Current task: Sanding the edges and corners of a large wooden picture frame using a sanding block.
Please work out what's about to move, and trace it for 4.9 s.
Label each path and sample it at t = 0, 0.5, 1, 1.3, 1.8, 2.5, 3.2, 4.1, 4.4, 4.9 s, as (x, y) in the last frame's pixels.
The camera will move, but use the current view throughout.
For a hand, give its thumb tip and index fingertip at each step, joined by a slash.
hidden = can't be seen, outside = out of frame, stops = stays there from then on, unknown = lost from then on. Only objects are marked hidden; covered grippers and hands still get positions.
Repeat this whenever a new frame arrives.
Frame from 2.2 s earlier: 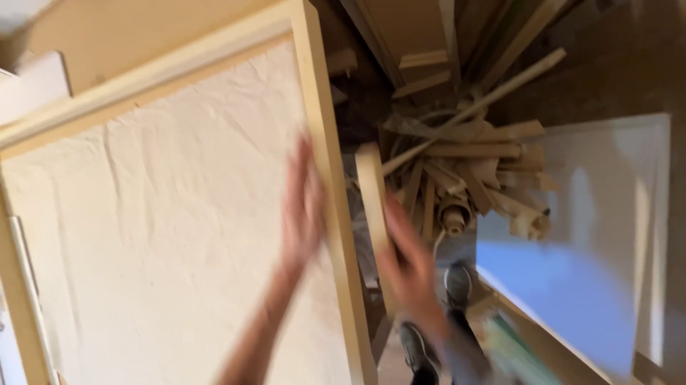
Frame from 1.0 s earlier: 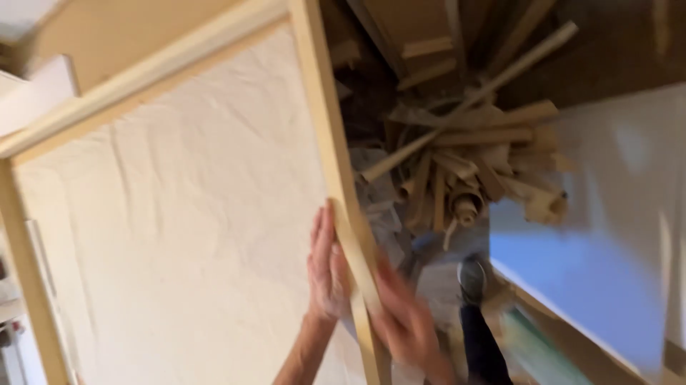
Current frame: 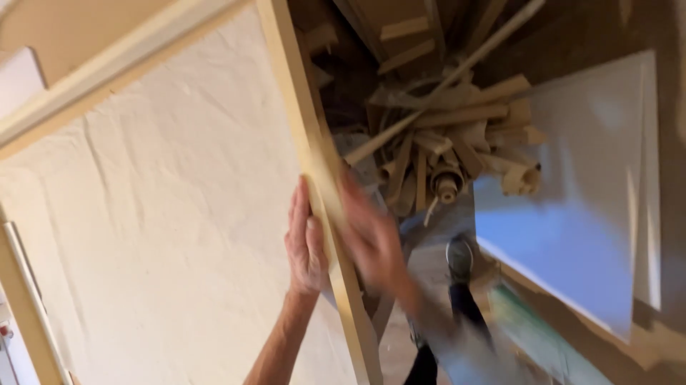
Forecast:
wooden sanding block: (328, 190) (298, 61) (491, 358) (506, 380) outside outside outside (358, 301) (359, 286) (369, 348)
large wooden picture frame: (171, 214) (174, 222) (185, 234) (185, 234) (185, 234) (204, 265) (204, 258) (195, 252) (190, 246) (189, 241)
left hand: (312, 220)/(302, 184) (313, 221)/(303, 181) (326, 135)/(327, 83) (339, 305)/(339, 239) (350, 328)/(350, 249) (357, 370)/(341, 327) (358, 378)/(347, 333) stops
right hand: (344, 224)/(339, 189) (311, 107)/(310, 66) outside/(501, 356) outside/(519, 352) outside/(515, 361) outside outside/(393, 381) (377, 343)/(375, 308) (367, 318)/(372, 304) (382, 380)/(378, 346)

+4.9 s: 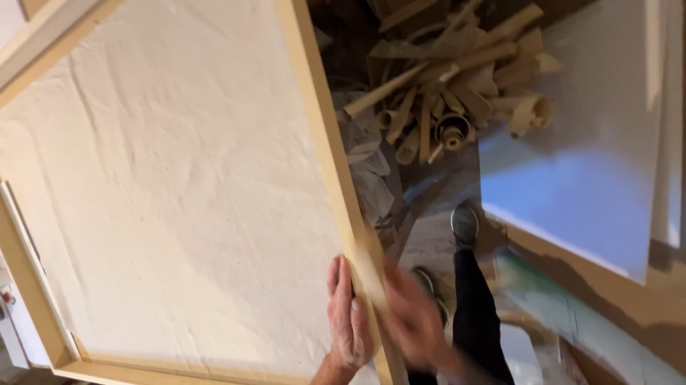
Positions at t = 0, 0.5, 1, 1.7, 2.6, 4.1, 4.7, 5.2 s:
wooden sanding block: (370, 273) (380, 320) (391, 314) outside outside outside (368, 329) outside
large wooden picture frame: (182, 187) (183, 190) (196, 201) (250, 272) (251, 306) (228, 296) stops
left hand: (355, 303)/(343, 265) (352, 303)/(341, 263) (356, 298)/(345, 255) (368, 292)/(343, 257) outside/(365, 383) outside/(380, 383) outside outside
right hand: (383, 305)/(379, 270) (382, 332)/(378, 295) (396, 347)/(399, 312) outside outside outside (379, 355)/(367, 324) outside/(403, 365)

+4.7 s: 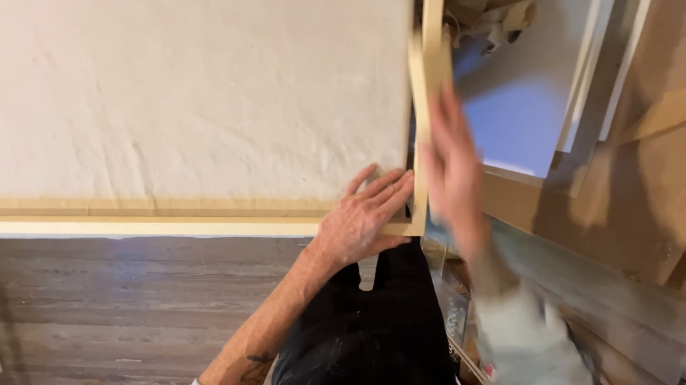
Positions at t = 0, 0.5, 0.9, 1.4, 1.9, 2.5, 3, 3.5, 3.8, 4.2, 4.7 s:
wooden sanding block: (431, 107) (440, 177) (434, 242) (430, 219) (449, 16) (455, 67) (461, 81) outside (437, 45) outside outside
large wooden picture frame: (209, 96) (207, 97) (202, 97) (200, 81) (210, 53) (219, 42) (223, 48) (216, 34) (197, 32) (193, 27) outside
left hand: (404, 244)/(412, 179) (403, 250)/(412, 175) (406, 249)/(410, 173) (400, 245)/(409, 168) (421, 245)/(420, 169) (417, 238)/(417, 164) (413, 233)/(416, 180) (398, 225)/(411, 190) (396, 218)/(408, 192) (393, 210)/(401, 194) outside
right hand: (427, 142)/(437, 95) (439, 183)/(454, 147) (435, 242)/(450, 203) (420, 238)/(430, 202) (464, 47)/(461, 13) (447, 94)/(457, 41) (463, 86)/(478, 53) (451, 7)/outside (429, 70)/(440, 17) outside outside

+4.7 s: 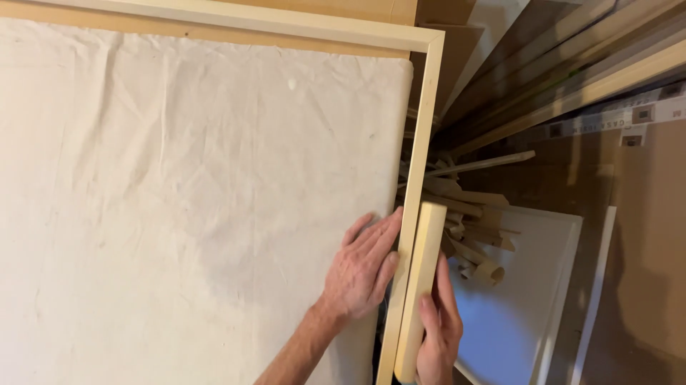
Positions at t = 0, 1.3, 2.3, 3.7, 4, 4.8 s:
wooden sanding block: (420, 291) (404, 311) (408, 283) (429, 139) (415, 208) (444, 123)
large wooden picture frame: (204, 209) (201, 229) (206, 252) (206, 217) (206, 205) (219, 206)
right hand: (428, 295)/(442, 257) (393, 335)/(407, 287) (398, 323)/(410, 275) (423, 159)/(433, 116) (408, 215)/(415, 170) (443, 133)/(459, 92)

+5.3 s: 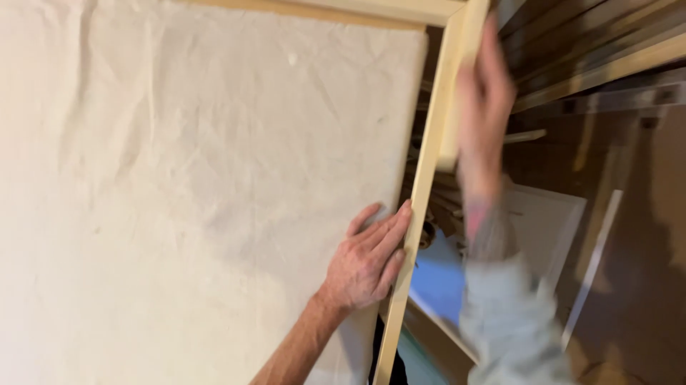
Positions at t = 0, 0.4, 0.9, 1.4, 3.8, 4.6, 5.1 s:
wooden sanding block: (462, 70) (474, 43) (472, 37) (462, 91) (491, 360) outside outside
large wooden picture frame: (214, 198) (206, 195) (200, 197) (205, 193) (204, 194) (186, 284) (174, 352)
left hand: (400, 250)/(406, 207) (398, 248)/(407, 208) (399, 250)/(407, 207) (397, 252)/(407, 206) (430, 125)/(413, 100) outside outside
right hand: (469, 65)/(491, 20) (468, 48)/outside (461, 54)/(483, 1) (461, 100)/(484, 56) (494, 382)/(504, 355) outside outside

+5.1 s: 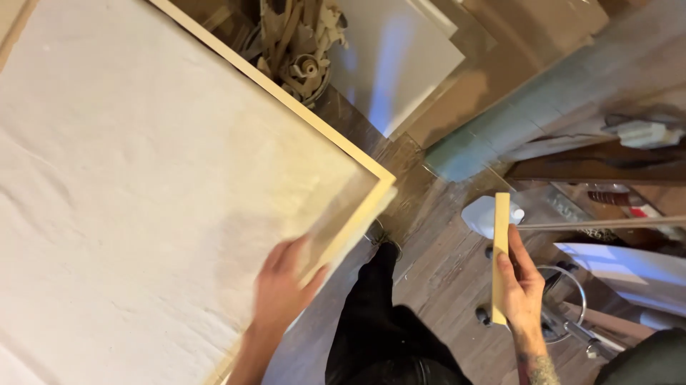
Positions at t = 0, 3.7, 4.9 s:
wooden sanding block: (501, 258) (452, 322) (351, 337)
large wooden picture frame: (161, 198) (161, 263) (266, 265)
left hand: (325, 266)/(307, 238) outside (403, 256)/(405, 213)
right hand: (502, 257)/(514, 231) (474, 330)/(467, 289) (343, 345)/(364, 320)

